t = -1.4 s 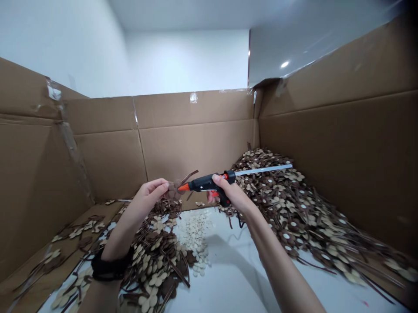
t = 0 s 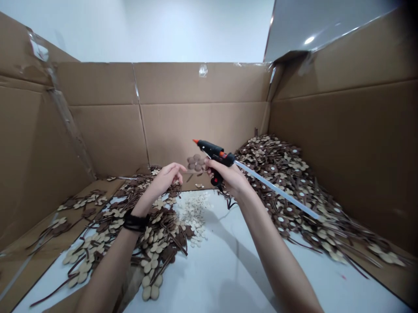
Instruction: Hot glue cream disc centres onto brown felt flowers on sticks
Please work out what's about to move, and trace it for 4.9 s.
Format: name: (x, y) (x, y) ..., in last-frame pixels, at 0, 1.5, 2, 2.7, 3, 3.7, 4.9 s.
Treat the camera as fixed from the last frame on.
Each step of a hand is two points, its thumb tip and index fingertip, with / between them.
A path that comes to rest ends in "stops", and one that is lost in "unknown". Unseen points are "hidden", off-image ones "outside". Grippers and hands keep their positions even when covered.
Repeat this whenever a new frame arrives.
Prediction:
black hot glue gun with orange nozzle: (216, 156) (212, 158) (215, 156) (211, 157) (208, 159) (254, 149) (216, 164)
brown felt flower with stem: (196, 163) (192, 165) (193, 164) (190, 164) (187, 163) (239, 138) hidden
small cream disc: hidden (189, 163) (191, 163) (189, 165) (187, 163) (240, 135) hidden
left hand: (180, 170)/(185, 174) (184, 166)/(186, 166) (185, 167)/(188, 165) (192, 163)/(192, 164) (189, 161)/(191, 162) (161, 193)/(164, 192) (184, 166)/(185, 165)
right hand: (204, 161)/(207, 166) (200, 162)/(198, 164) (201, 160)/(200, 161) (198, 161)/(197, 161) (197, 162)/(195, 164) (240, 146)/(236, 148) (218, 152)/(217, 177)

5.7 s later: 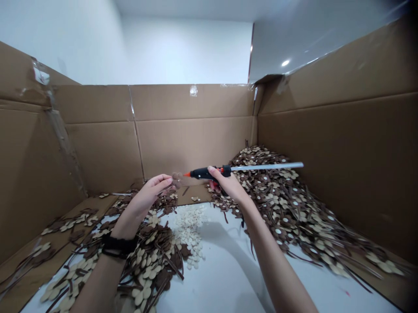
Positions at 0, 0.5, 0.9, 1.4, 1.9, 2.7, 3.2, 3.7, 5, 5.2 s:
black hot glue gun with orange nozzle: (209, 174) (203, 177) (202, 176) (208, 171) (220, 169) (201, 175) (199, 174) (238, 160) (214, 176) (211, 177)
brown felt flower with stem: (176, 180) (188, 185) (189, 187) (192, 180) (203, 170) (188, 185) (186, 186) (218, 148) hidden hidden
small cream disc: hidden hidden hidden hidden hidden (185, 186) (184, 186) (220, 147) hidden hidden
left hand: (175, 180)/(175, 182) (183, 185)/(184, 187) (184, 186)/(185, 189) (183, 190)/(186, 196) (187, 226)/(186, 225) (188, 186)/(184, 189) (186, 184)/(176, 180) unknown
right hand: (206, 167)/(212, 186) (194, 185)/(197, 186) (194, 185)/(196, 186) (199, 176)/(202, 178) (209, 168)/(212, 171) (192, 181)/(193, 184) (191, 183)/(191, 186) (223, 162)/(225, 165) (220, 165)/(210, 192) (217, 166)/(212, 194)

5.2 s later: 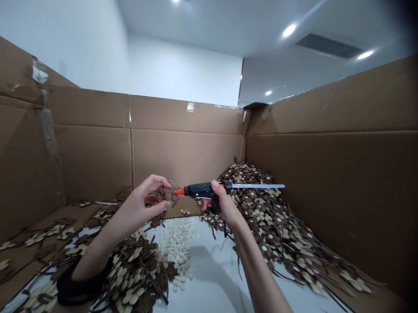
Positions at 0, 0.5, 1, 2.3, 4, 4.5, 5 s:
black hot glue gun with orange nozzle: (205, 190) (209, 179) (197, 184) (197, 185) (234, 172) (238, 170) (238, 171)
brown felt flower with stem: (170, 194) (168, 187) (180, 190) (182, 193) hidden (223, 143) hidden
left hand: (169, 199)/(166, 189) (167, 193)/(164, 185) (174, 199)/(173, 186) (174, 192)/(175, 192) unknown
right hand: (212, 180)/(205, 208) (207, 177)/(199, 191) (188, 190)/(192, 198) (187, 190)/(186, 193) (223, 170)/(222, 174) stops

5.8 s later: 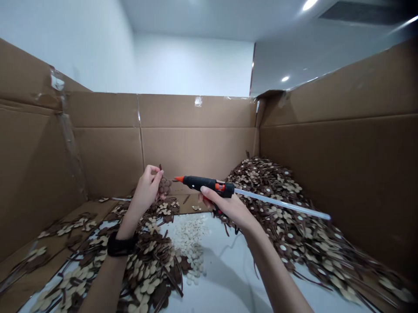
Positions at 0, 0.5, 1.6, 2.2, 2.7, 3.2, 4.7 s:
black hot glue gun with orange nozzle: (208, 186) (206, 195) (202, 184) (230, 172) (225, 172) (226, 172) (209, 181)
brown felt flower with stem: (164, 186) (166, 199) (182, 194) (207, 174) (202, 176) (204, 176) (196, 192)
left hand: (164, 171)/(160, 174) (169, 178)/(162, 184) (177, 174)/(174, 178) (184, 233)/(180, 231) (183, 231)/(179, 230) (185, 209)/(181, 206) (194, 196)/(183, 166)
right hand: (201, 188)/(203, 202) (205, 188)/(205, 212) (191, 191)/(191, 192) (217, 174)/(218, 173) (212, 175)/(212, 176) (214, 175)/(212, 177) (199, 183)/(192, 184)

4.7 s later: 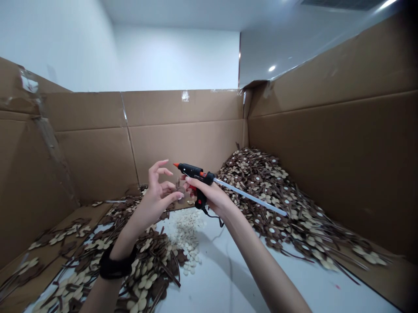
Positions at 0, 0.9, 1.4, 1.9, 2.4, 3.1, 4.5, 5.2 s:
black hot glue gun with orange nozzle: (196, 176) (239, 163) (228, 162) (212, 179) (213, 186) (214, 184) (215, 165) (206, 170)
brown felt flower with stem: (184, 187) (207, 144) hidden hidden hidden hidden hidden hidden
brown felt flower with stem: hidden hidden hidden (169, 194) (173, 198) (169, 196) (193, 170) (187, 178)
small cream disc: (182, 195) (208, 142) hidden hidden hidden hidden hidden hidden
left hand: (181, 192)/(169, 163) (141, 201)/(145, 201) (159, 226)/(154, 228) (162, 193)/(158, 190) (166, 193)/(160, 183) (162, 192)/(155, 183) (181, 224)/(177, 223) (175, 182)/(174, 184)
right hand: (186, 178)/(181, 180) (226, 159)/(225, 157) (216, 158)/(216, 166) (215, 172)/(206, 198) (214, 179)/(212, 202) (212, 175)/(218, 199) (202, 171)/(204, 174) (196, 176)/(194, 180)

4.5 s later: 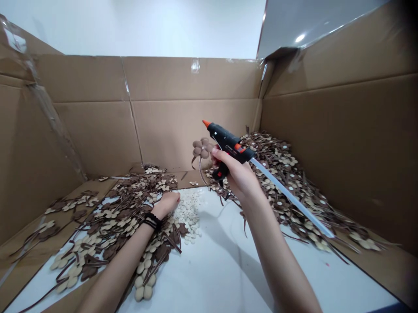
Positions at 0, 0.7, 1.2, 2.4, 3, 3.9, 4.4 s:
black hot glue gun with orange nozzle: (227, 143) (216, 149) (210, 152) (214, 151) (215, 151) (206, 155) (183, 169)
brown felt flower with stem: (202, 149) (194, 157) (190, 162) (162, 65) hidden hidden hidden
left hand: (183, 202)/(179, 201) (181, 160)/(180, 163) (187, 161)/(178, 162) (170, 120)/(178, 112) (155, 195)/(151, 196) unknown
right hand: (212, 150)/(213, 154) (204, 155)/(201, 159) (198, 159)/(196, 161) (203, 156)/(202, 158) (204, 158)/(202, 160) (197, 165)/(195, 166) (180, 181)/(180, 181)

